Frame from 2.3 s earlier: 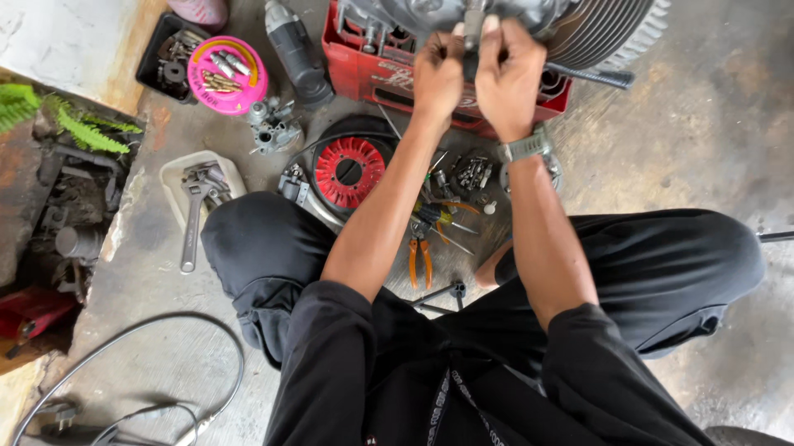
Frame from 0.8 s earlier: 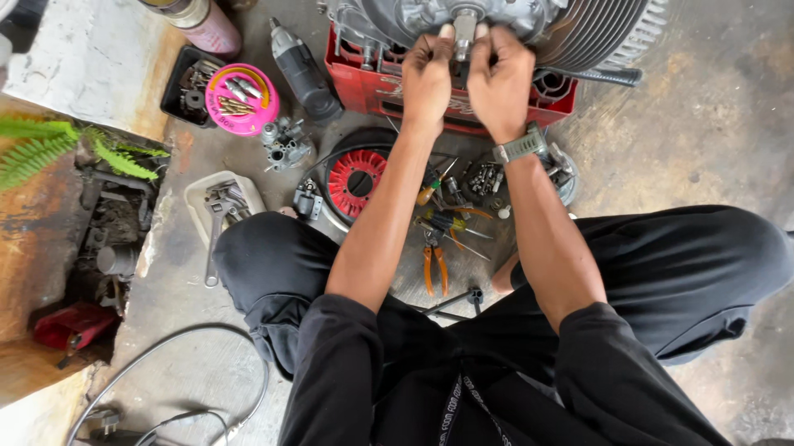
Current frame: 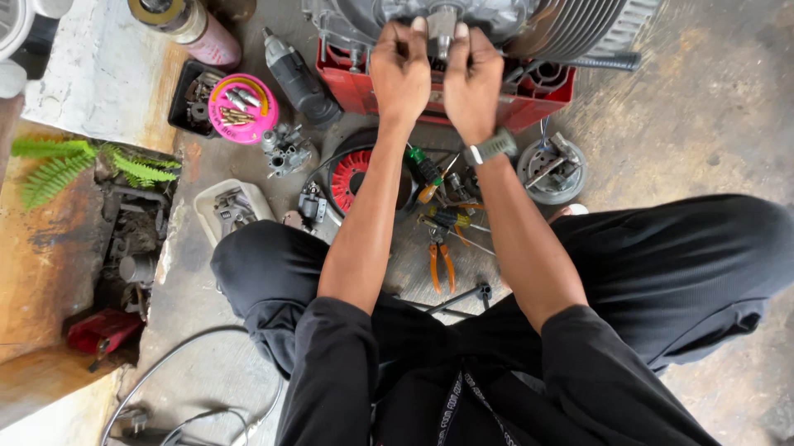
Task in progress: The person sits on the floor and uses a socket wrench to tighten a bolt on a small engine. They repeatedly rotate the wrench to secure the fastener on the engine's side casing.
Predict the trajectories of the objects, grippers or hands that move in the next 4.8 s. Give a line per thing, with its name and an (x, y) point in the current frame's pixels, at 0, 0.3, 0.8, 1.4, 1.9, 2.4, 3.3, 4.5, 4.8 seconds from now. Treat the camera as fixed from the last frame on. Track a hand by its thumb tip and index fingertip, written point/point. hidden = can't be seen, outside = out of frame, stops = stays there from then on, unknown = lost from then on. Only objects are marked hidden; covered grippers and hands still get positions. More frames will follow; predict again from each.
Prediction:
left hand: (417, 23)/(417, 50) (419, 22)/(413, 51) (425, 4)/(418, 32) (430, 3)/(425, 30) (418, 17)/(414, 41) (421, 16)/(412, 43) (420, 18)/(413, 46) stops
right hand: (461, 30)/(452, 58) (457, 36)/(449, 65) (459, 43)/(458, 25) (449, 45)/(452, 26) (441, 44)/(442, 29) (423, 44)/(423, 75) (445, 45)/(442, 29) (429, 38)/(427, 68) (434, 40)/(430, 58)

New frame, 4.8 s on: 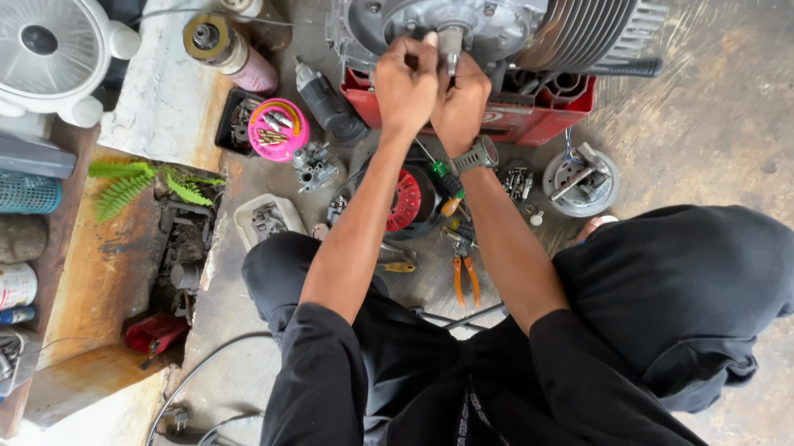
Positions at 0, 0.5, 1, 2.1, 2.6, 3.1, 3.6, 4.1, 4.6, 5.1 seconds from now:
right hand: (443, 58)/(441, 74) (444, 63)/(446, 78) (450, 57)/(444, 51) (446, 60)/(446, 75) (448, 62)/(447, 88) (453, 55)/(444, 70) (433, 61)/(439, 89) (428, 63)/(428, 81) (441, 57)/(434, 77) (437, 59)/(429, 71)

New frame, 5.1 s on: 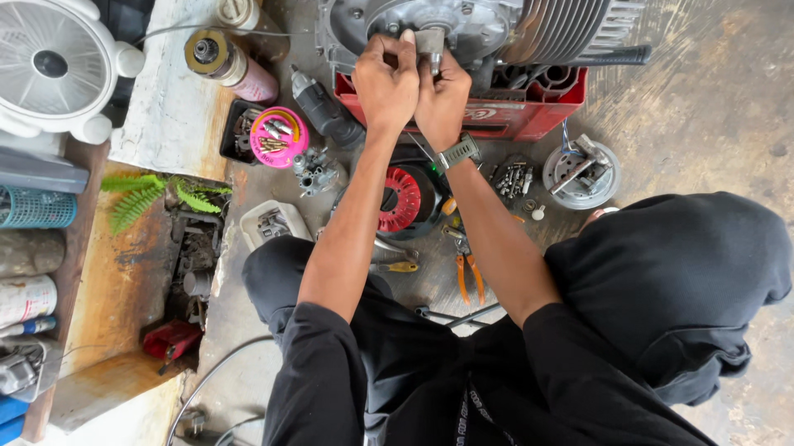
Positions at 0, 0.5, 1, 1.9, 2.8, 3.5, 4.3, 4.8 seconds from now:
small grey strip, like sandpaper: (429, 42) (434, 35) (429, 40) (432, 40) (430, 44) (436, 52) stops
left hand: (408, 35)/(405, 60) (416, 28)/(414, 54) (407, 34)/(405, 59) (409, 35)/(408, 59) (408, 41)/(415, 30) (410, 55)/(422, 52) (415, 57)/(423, 57) (416, 60)/(420, 63)
right hand: (426, 57)/(419, 70) (420, 55)/(429, 80) (437, 59)/(428, 71) (434, 58)/(430, 71) (448, 56)/(451, 52) (457, 58)/(458, 74) (457, 55)/(458, 67) (454, 64)/(453, 75)

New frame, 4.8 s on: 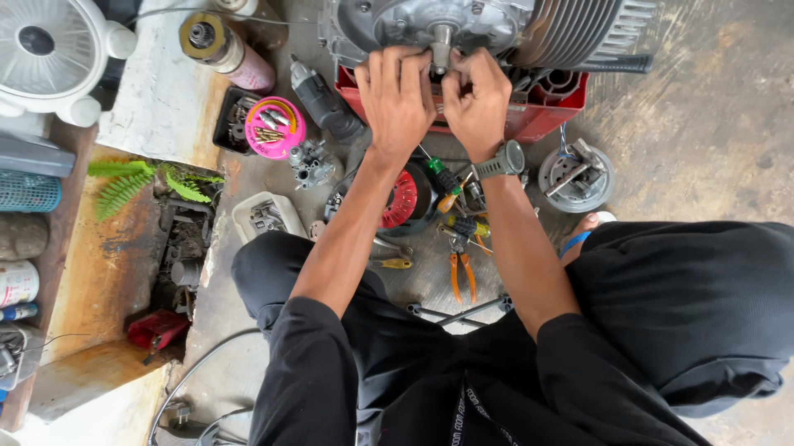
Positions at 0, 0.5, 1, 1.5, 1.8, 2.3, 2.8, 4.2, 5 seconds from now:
right hand: (458, 65)/(456, 76) (460, 50)/(465, 72) (460, 60)/(463, 75) (461, 54)/(459, 61) (460, 53)/(456, 59) (461, 55)/(459, 63) (458, 59)/(457, 67) (454, 51)/(454, 60) (457, 54)/(458, 68)

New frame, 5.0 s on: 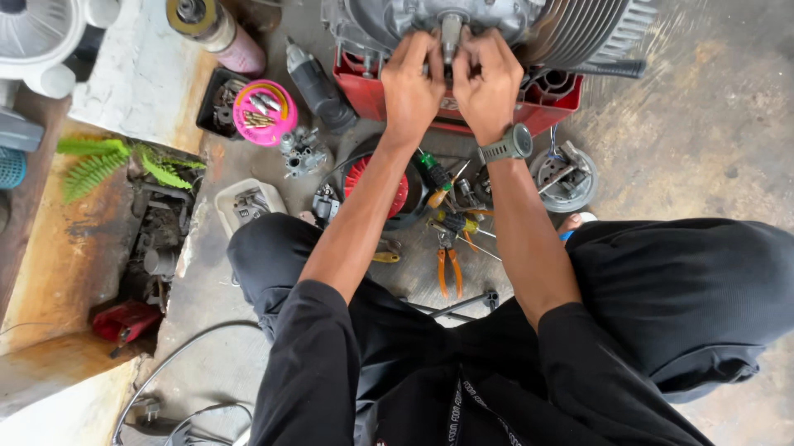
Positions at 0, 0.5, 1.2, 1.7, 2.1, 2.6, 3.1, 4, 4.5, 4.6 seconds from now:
left hand: (426, 48)/(428, 64) (432, 42)/(434, 52) (429, 49)/(433, 62) (443, 46)/(432, 67) (430, 54)/(428, 71) (435, 46)/(433, 61) (433, 42)/(433, 54) (439, 34)/(432, 50) (435, 36)/(433, 51) (438, 37)/(440, 39)

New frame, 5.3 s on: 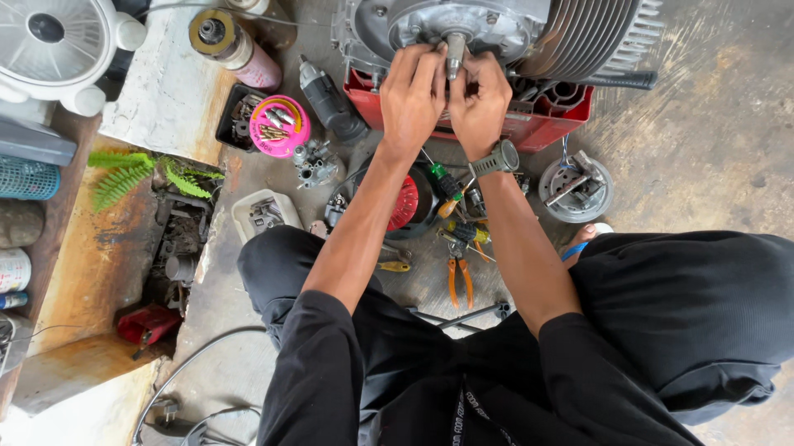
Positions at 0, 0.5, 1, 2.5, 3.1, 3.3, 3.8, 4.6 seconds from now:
left hand: (443, 53)/(441, 62) (443, 53)/(441, 66) (446, 51)/(446, 53) (441, 53)/(443, 50) (448, 48)/(444, 57) (439, 50)/(439, 55) (441, 51)/(443, 49) (426, 49)/(439, 43)
right hand: (463, 65)/(460, 69) (461, 66)/(460, 64) (466, 62)/(469, 70) (454, 67)/(452, 59) (446, 60)/(442, 71) (451, 62)/(447, 69) (448, 63)/(442, 63) (462, 66)/(464, 58)

